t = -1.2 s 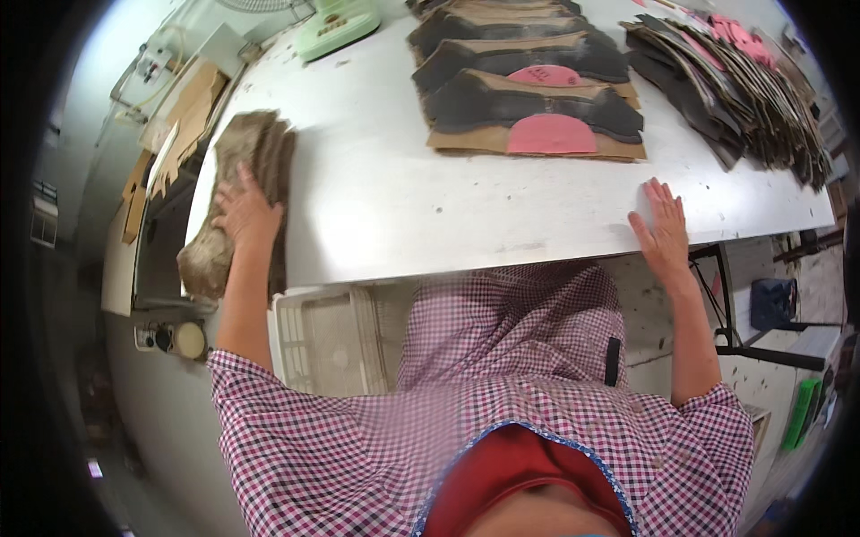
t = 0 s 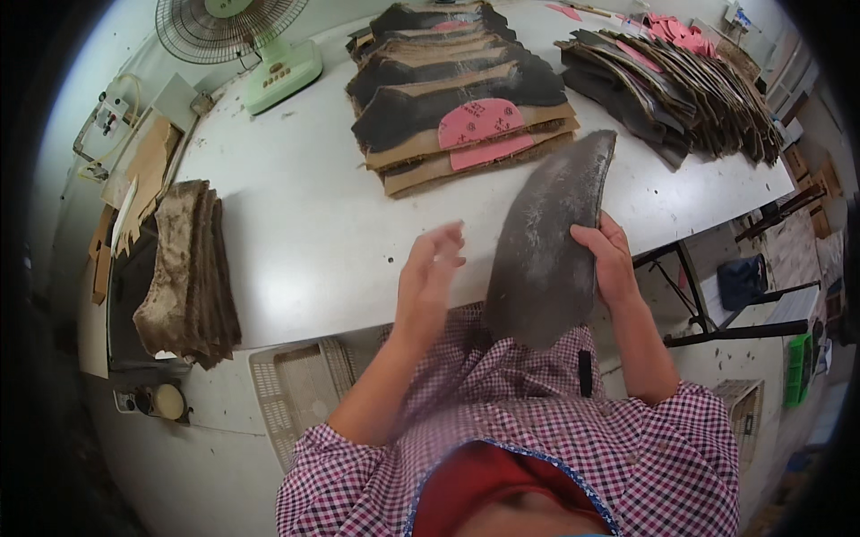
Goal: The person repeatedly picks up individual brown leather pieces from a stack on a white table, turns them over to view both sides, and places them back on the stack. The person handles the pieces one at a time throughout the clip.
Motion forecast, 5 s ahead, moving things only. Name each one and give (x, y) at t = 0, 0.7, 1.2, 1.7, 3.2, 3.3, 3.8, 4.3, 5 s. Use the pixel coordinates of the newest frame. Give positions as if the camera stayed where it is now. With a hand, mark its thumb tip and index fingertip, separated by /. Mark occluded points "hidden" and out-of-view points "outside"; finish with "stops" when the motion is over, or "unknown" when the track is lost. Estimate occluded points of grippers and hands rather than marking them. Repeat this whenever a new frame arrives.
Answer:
brown leather boot piece with fur lining: (548, 244) (462, 229) (463, 280) (440, 276) (461, 275) (469, 279) (475, 302) (447, 290) (459, 299)
left hand: (451, 247)/(457, 228) (450, 256)/(462, 241) (421, 327)/(457, 285) (431, 319)/(463, 288) (404, 260)/(448, 241) (408, 270)/(453, 249) (418, 294)/(457, 272) (387, 288)/(429, 252) (428, 312)/(457, 273)
right hand: (572, 231)/(554, 215) (534, 259)/(529, 242) (542, 242)/(531, 237) (537, 259)/(542, 241) (549, 226)/(520, 217) (541, 194)/(493, 206) (488, 254)/(474, 252) (512, 313)/(523, 285) (516, 316)/(524, 303)

